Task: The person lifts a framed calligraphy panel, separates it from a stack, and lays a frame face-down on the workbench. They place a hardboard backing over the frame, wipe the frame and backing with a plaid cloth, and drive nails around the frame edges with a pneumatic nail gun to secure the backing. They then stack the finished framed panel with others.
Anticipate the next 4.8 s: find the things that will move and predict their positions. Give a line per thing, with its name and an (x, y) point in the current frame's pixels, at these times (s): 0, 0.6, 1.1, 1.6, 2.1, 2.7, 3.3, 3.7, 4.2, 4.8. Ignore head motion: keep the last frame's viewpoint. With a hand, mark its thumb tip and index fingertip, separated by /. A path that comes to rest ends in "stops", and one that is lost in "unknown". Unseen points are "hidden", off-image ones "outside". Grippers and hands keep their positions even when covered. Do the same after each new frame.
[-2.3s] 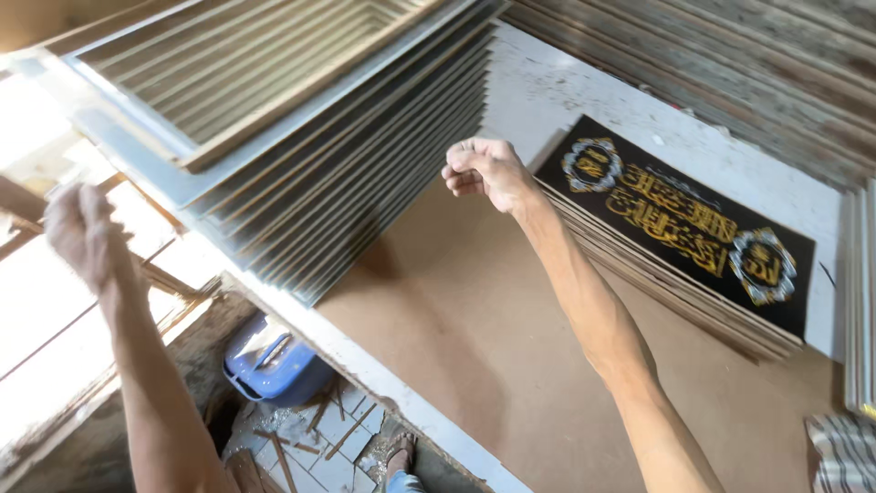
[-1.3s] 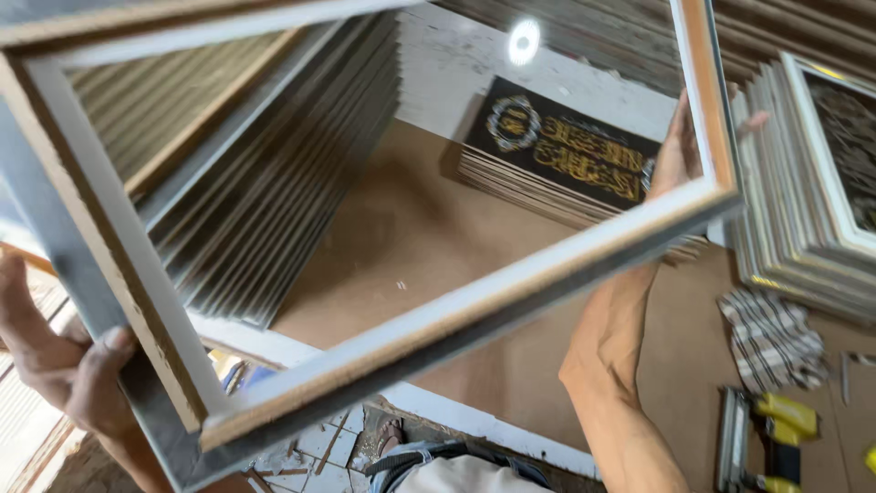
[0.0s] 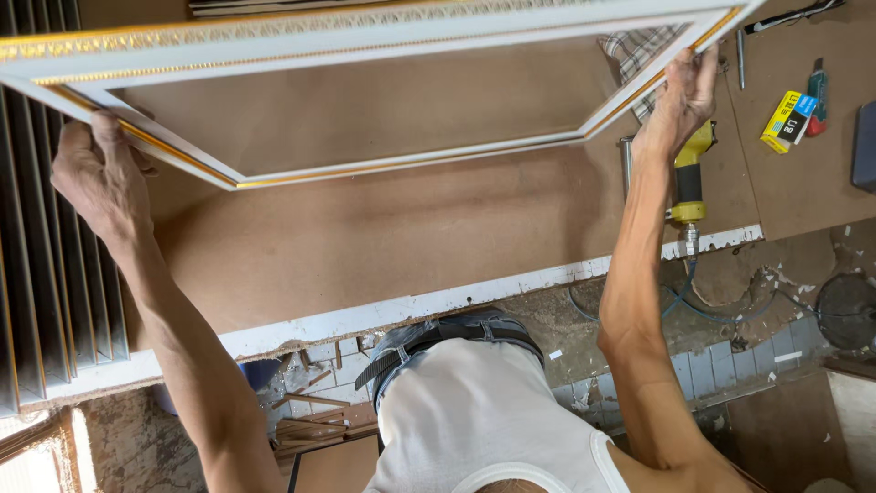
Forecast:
glazed picture frame with dark grey back: (383, 99) (405, 225) (407, 189) stops
plaid cloth: (641, 58) (641, 58) (688, 47) (611, 41) (445, 171) (331, 207) (453, 209) (498, 185) (495, 155) (328, 238)
left hand: (93, 122)/(123, 131) (169, 288)/(211, 272) (247, 230)/(235, 224) (240, 220)/(233, 218) (232, 176)/(229, 173) (235, 195)/(232, 187) (234, 207)/(230, 197) (235, 212)/(228, 205) (236, 199)/(231, 194) (236, 195)/(228, 182)
right hand: (680, 59)/(700, 34) (689, 202)/(620, 199) (624, 79)/(669, 34) (595, 100)/(592, 103) (455, 192)/(476, 140) (326, 239)/(329, 195) (460, 231)/(506, 222) (503, 224)/(554, 212) (507, 213)/(544, 171) (339, 288)/(326, 226)

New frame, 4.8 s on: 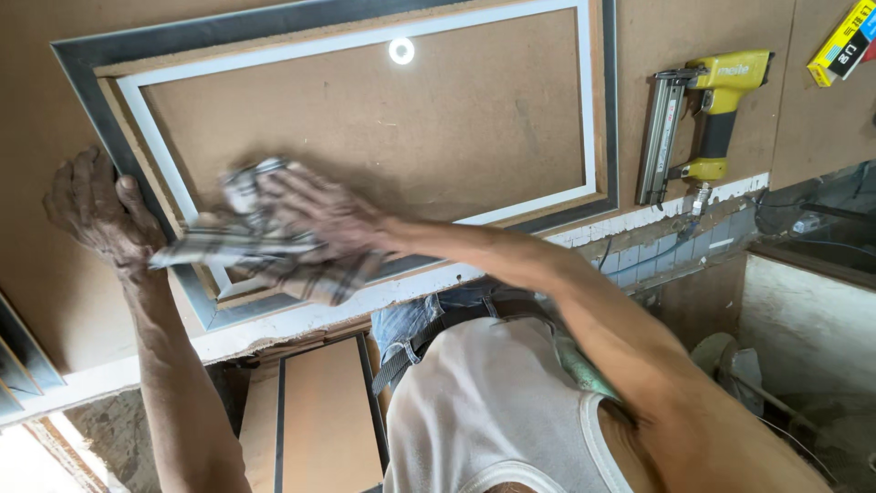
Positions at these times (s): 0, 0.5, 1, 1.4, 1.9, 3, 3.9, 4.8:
plaid cloth: (274, 236) (399, 173) (475, 122) (243, 176) (308, 249) (444, 133) (482, 126) outside
left hand: (121, 168)/(103, 137) (117, 166)/(105, 140) (127, 163)/(90, 139) (122, 161)/(84, 136) unknown
right hand: (297, 265)/(266, 186) (409, 187)/(417, 114) (461, 142)/(471, 69) (218, 196)/(174, 107) (317, 253)/(308, 259) (432, 151)/(465, 96) (532, 95)/(524, 82) outside

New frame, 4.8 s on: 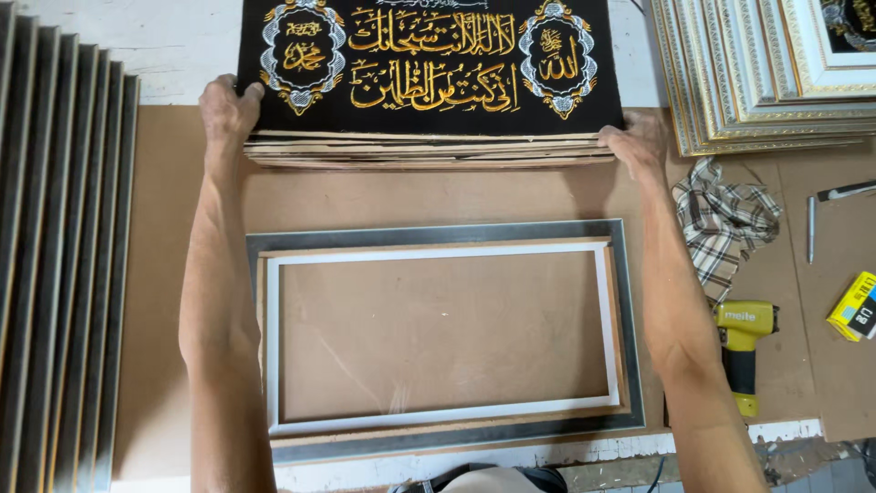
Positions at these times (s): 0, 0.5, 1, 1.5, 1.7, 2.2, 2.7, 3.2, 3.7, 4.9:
black and gold calligraphy panel with hardboard back: (431, 58) (413, 45) (458, 284) (415, 359) (416, 336) (414, 326) (416, 321) (423, 326) (419, 315) (434, 334)
left hand: (262, 68)/(235, 65) (137, 3)/(175, 34) (261, 326)/(263, 294) (249, 421)/(236, 395) (257, 391)/(243, 366) (274, 390)/(249, 362) (276, 393)/(241, 360) (286, 449)/(252, 414) (288, 451)/(258, 416) (597, 283)/(603, 269)
right hand: (599, 134)/(606, 121) (645, 122)/(632, 118) (651, 297)/(660, 258) (598, 372)/(624, 332) (589, 350)/(623, 308) (583, 339)/(621, 295) (608, 397)/(631, 345) (616, 422)/(636, 368) (615, 418)/(632, 366) (741, 389)/(708, 351)

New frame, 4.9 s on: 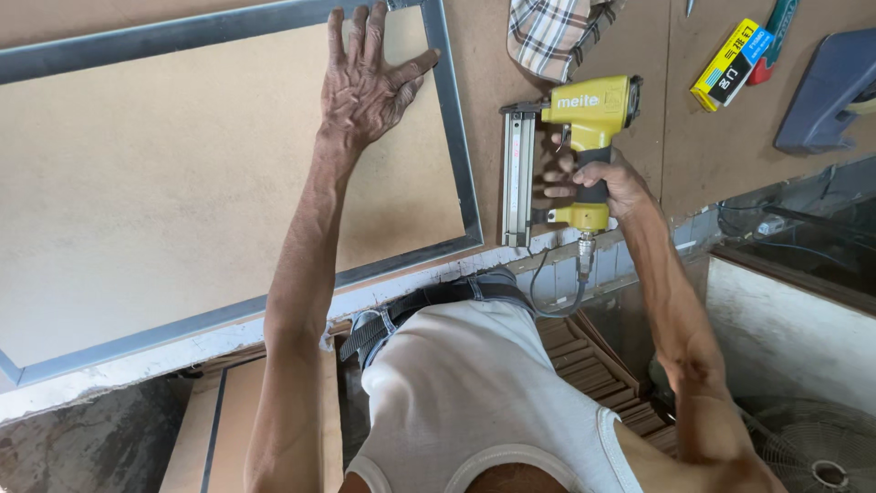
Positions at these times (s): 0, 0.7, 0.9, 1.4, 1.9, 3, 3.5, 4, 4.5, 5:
yellow pneumatic nail gun: (578, 144) (525, 247) (523, 250) (523, 236) (566, 147) (747, 237) (743, 224) (732, 217) (731, 231) (730, 226)
yellow and blue nail box: (732, 63) (732, 63) (732, 63) (732, 63) (732, 63) (732, 63) (729, 60) (691, 66) (680, 68) (675, 72)
left hand: (423, 74)/(434, 51) (430, 81)/(442, 57) (430, 82)/(444, 55) (431, 86)/(445, 59) (453, 99)/(454, 79) (635, 184)/(633, 198) (694, 110)/(698, 99) (689, 54)/(707, 44) (698, 29)/(709, 35) (669, 73)/(686, 51)
right hand: (583, 179)/(559, 143) (554, 280)/(551, 226) (554, 279)/(546, 232) (550, 266)/(546, 213) (560, 208)/(563, 171) (704, 246)/(712, 220) (712, 227)/(714, 216) (689, 222)/(695, 199) (688, 237)/(692, 214) (686, 234)/(688, 209)

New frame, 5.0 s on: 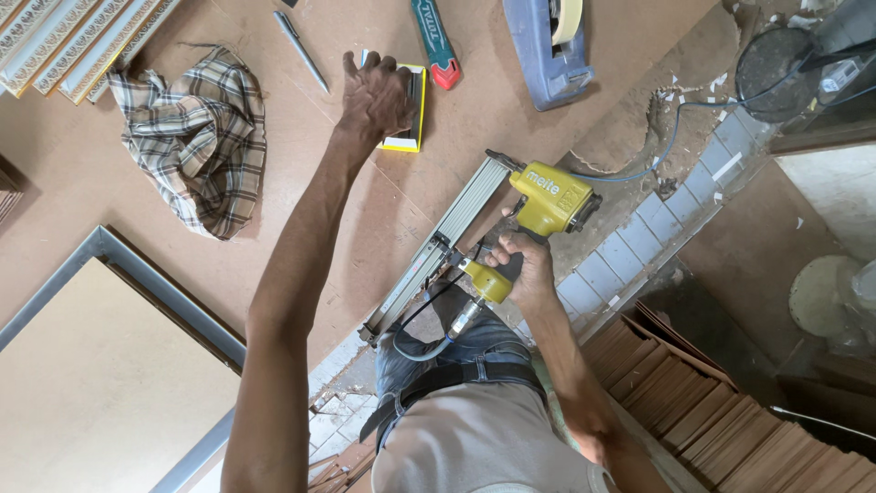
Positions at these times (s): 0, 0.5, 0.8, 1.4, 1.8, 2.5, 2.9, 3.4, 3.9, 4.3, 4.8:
yellow pneumatic nail gun: (527, 219) (523, 227) (522, 228) (513, 221) (500, 236) (439, 246) (441, 250) (439, 229) (300, 301) (310, 313) (307, 378)
left hand: (406, 109)/(409, 81) (387, 80)/(407, 75) (388, 101)/(407, 86) (387, 98)/(393, 75) (328, 212)/(319, 202) (373, 256)/(371, 246) (383, 264)/(382, 250) (244, 388)/(280, 360) (167, 428)/(197, 382) (269, 398)/(222, 353) (253, 383)/(235, 316)
right hand: (509, 243)/(508, 212) (504, 251)/(505, 221) (504, 251)/(505, 222) (492, 247)/(491, 216) (481, 261)/(480, 229) (427, 275)/(423, 246) (426, 278)/(423, 251) (432, 260)/(418, 230) (312, 345)/(287, 305) (335, 339)/(310, 321) (327, 382)/(300, 356)

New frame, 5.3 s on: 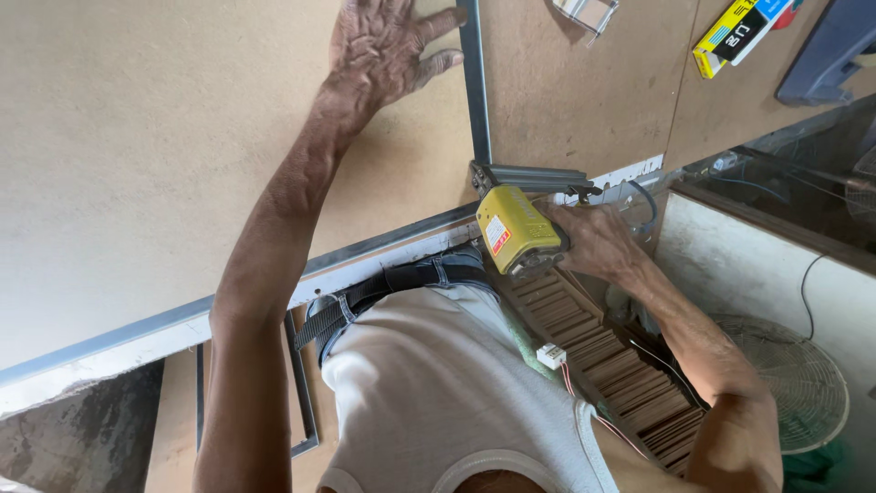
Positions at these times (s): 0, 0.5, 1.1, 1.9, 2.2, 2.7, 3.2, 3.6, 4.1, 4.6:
yellow pneumatic nail gun: (523, 222) (526, 227) (535, 120) (548, 49) outside outside outside outside outside outside
left hand: (460, 60)/(463, 6) (457, 43)/outside (439, 24)/(455, 13) (327, 16)/outside (274, 9)/outside (264, 14)/outside outside outside outside outside
right hand: (545, 253)/(539, 204) (552, 255)/(543, 207) (552, 167)/(557, 89) (540, 120)/(533, 72) (507, 52)/(493, 1) (489, 53)/(474, 3) (315, 75)/(291, 18) (301, 83)/(285, 25) (4, 126)/outside outside

